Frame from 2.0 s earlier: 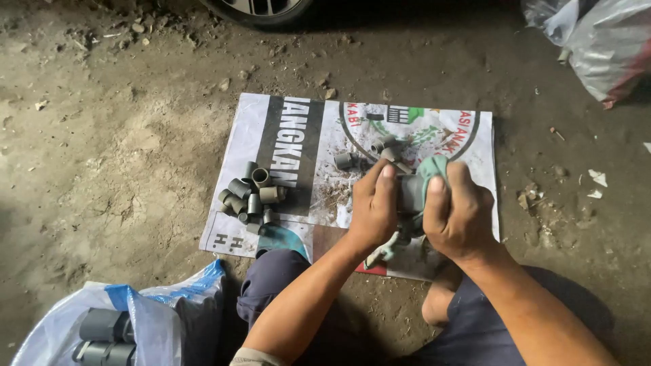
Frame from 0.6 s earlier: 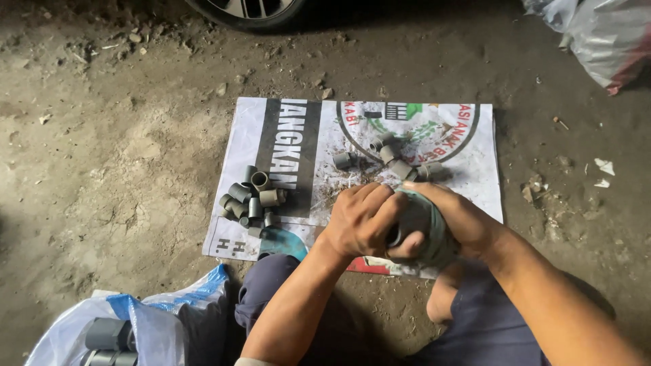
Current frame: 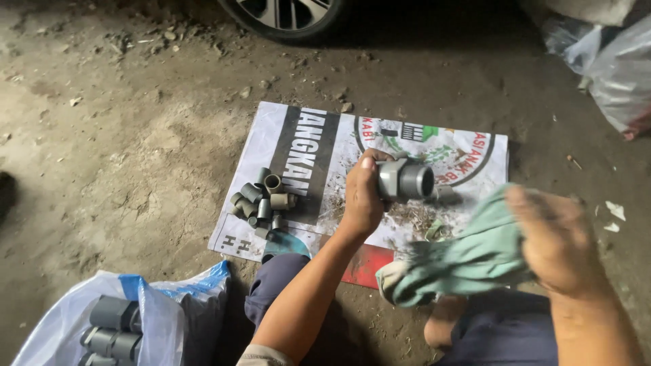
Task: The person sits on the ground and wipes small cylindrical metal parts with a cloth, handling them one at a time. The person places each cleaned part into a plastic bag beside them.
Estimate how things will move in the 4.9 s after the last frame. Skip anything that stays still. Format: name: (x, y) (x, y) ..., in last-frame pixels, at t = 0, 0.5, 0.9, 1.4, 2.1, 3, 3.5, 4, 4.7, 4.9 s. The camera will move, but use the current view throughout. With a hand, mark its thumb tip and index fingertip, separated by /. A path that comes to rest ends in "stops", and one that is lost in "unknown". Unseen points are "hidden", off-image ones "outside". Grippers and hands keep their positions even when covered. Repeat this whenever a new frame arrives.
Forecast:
green cloth: (468, 254) (440, 210) (472, 220) (465, 216) (470, 198) (417, 187) (544, 148) (440, 192) (456, 178) (427, 181)
gray threaded pipe fitting: (405, 180) (415, 194) (394, 187) (395, 189) (409, 190) (395, 173) (423, 220) (417, 211) (428, 204) (403, 190)
left hand: (368, 161)/(393, 172) (390, 166)/(415, 182) (390, 162)/(411, 184) (394, 165)/(413, 194) (385, 158)/(417, 157) (374, 169)/(388, 153) (413, 179)/(436, 195) (411, 166)/(434, 188) (409, 180)/(430, 180) (385, 160)/(408, 170)
right hand: (514, 191)/(515, 237) (450, 220)/(442, 216) (537, 187)/(507, 170) (517, 191)/(492, 172) (512, 190)/(491, 165) (425, 199)/(422, 201) (641, 121)/(603, 90) (472, 216)/(465, 197) (444, 181)/(464, 173) (408, 199)/(431, 181)

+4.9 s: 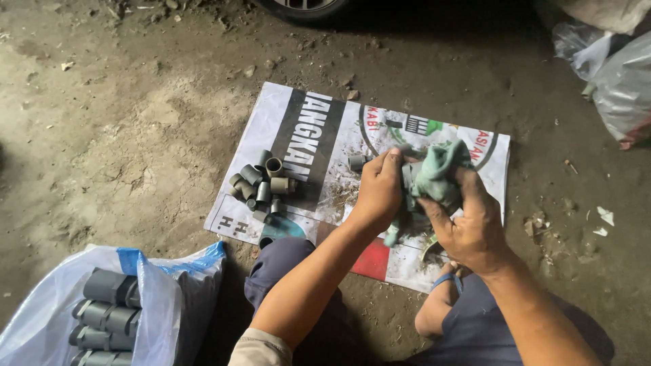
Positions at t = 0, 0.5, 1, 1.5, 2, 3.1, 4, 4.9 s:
green cloth: (439, 173) (443, 174) (458, 166) (445, 171) (472, 174) (469, 174) (432, 258) (467, 163)
gray threaded pipe fitting: (412, 181) (413, 180) (427, 176) (419, 182) (440, 198) (430, 172) (448, 194) (445, 190)
left hand: (396, 149)/(418, 161) (396, 150)/(414, 162) (408, 163)/(416, 169) (400, 157)/(411, 168) (420, 167)/(430, 177) (405, 160)/(420, 172) (418, 163)/(416, 183) (441, 174)/(427, 169)
right hand: (419, 190)/(444, 173) (425, 188)/(452, 166) (432, 197)/(457, 162) (422, 191)/(451, 156) (444, 177)/(464, 160) (459, 184)/(472, 174) (435, 210)/(438, 190) (475, 177)/(479, 162)

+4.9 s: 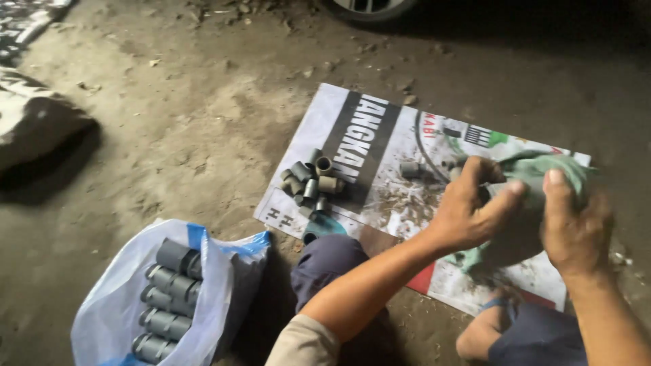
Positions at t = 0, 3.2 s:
gray threaded pipe fitting: (514, 203) (307, 238)
left hand: (511, 186)/(494, 180) (316, 242)/(303, 230)

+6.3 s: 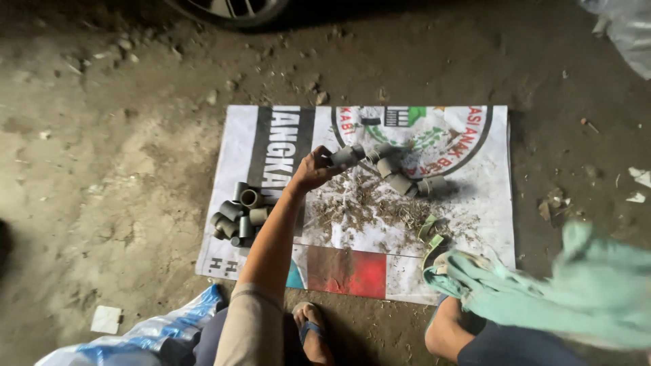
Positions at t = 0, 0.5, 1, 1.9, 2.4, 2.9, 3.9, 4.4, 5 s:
green cloth: hidden (538, 232) (381, 269) (311, 230) (358, 266) (372, 303) (363, 320) (382, 262) (394, 261)
gray threaded pipe fitting: (347, 157) (384, 200) (373, 222) hidden hidden (342, 213) (354, 210) (333, 188) (323, 186)
left hand: (344, 167)/(334, 159) (359, 192)/(358, 194) (347, 209)/(353, 214) (293, 199)/(315, 207) (313, 207)/(329, 204) (295, 193)/(316, 203) (309, 196)/(329, 200) (298, 188)/(312, 201) (297, 185)/(319, 208)

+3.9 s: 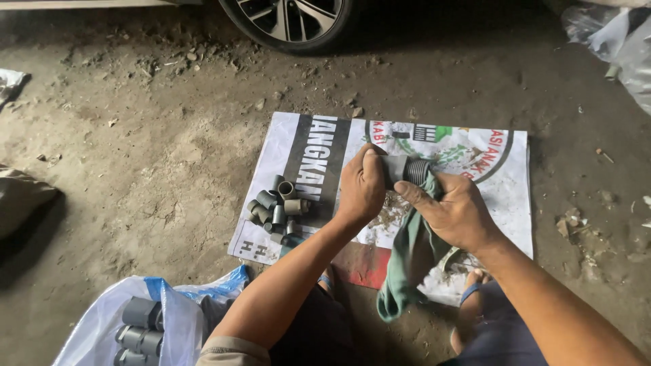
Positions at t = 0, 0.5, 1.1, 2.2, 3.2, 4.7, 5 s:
green cloth: (412, 249) (436, 191) (433, 220) (404, 172) (437, 202) (460, 191) (422, 199)
gray threaded pipe fitting: (405, 171) (386, 157) (383, 147) hidden (372, 146) (418, 181) (410, 186)
left hand: (371, 154)/(384, 162) (358, 153)/(367, 167) (363, 144)/(379, 164) (382, 152)/(385, 158) (351, 144)/(368, 157) (403, 155)/(412, 154) (398, 149)/(420, 174)
right hand: (393, 184)/(401, 186) (437, 159)/(448, 167) (411, 182)/(421, 193) (393, 180)/(405, 156) (462, 136)/(464, 163) (499, 148)/(499, 137) (432, 160)/(447, 164)

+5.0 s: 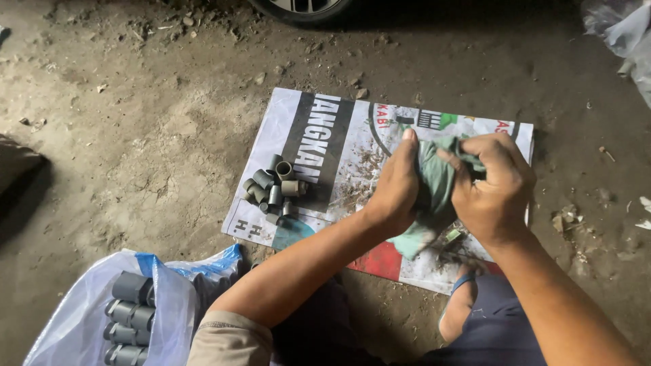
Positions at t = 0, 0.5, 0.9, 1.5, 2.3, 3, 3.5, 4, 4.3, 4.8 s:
green cloth: (432, 188) (439, 200) (472, 180) (429, 187) (435, 197) (425, 209) (441, 199) (426, 258) (434, 194) (436, 200)
left hand: (409, 133)/(430, 162) (414, 128)/(431, 144) (392, 121)/(422, 157) (426, 141)/(433, 162) (406, 150)/(401, 159) (430, 171)/(419, 160) (432, 176)/(431, 190) (433, 215)/(429, 197) (420, 177)/(420, 170) (418, 181)/(419, 174)
right hand: (446, 147)/(462, 152) (466, 127)/(481, 124) (519, 122)/(509, 126) (442, 158)/(441, 143) (441, 159)/(469, 141) (415, 203)/(439, 174) (446, 168)/(453, 158) (416, 258)/(408, 227) (409, 210)/(428, 205) (414, 221)/(429, 205)

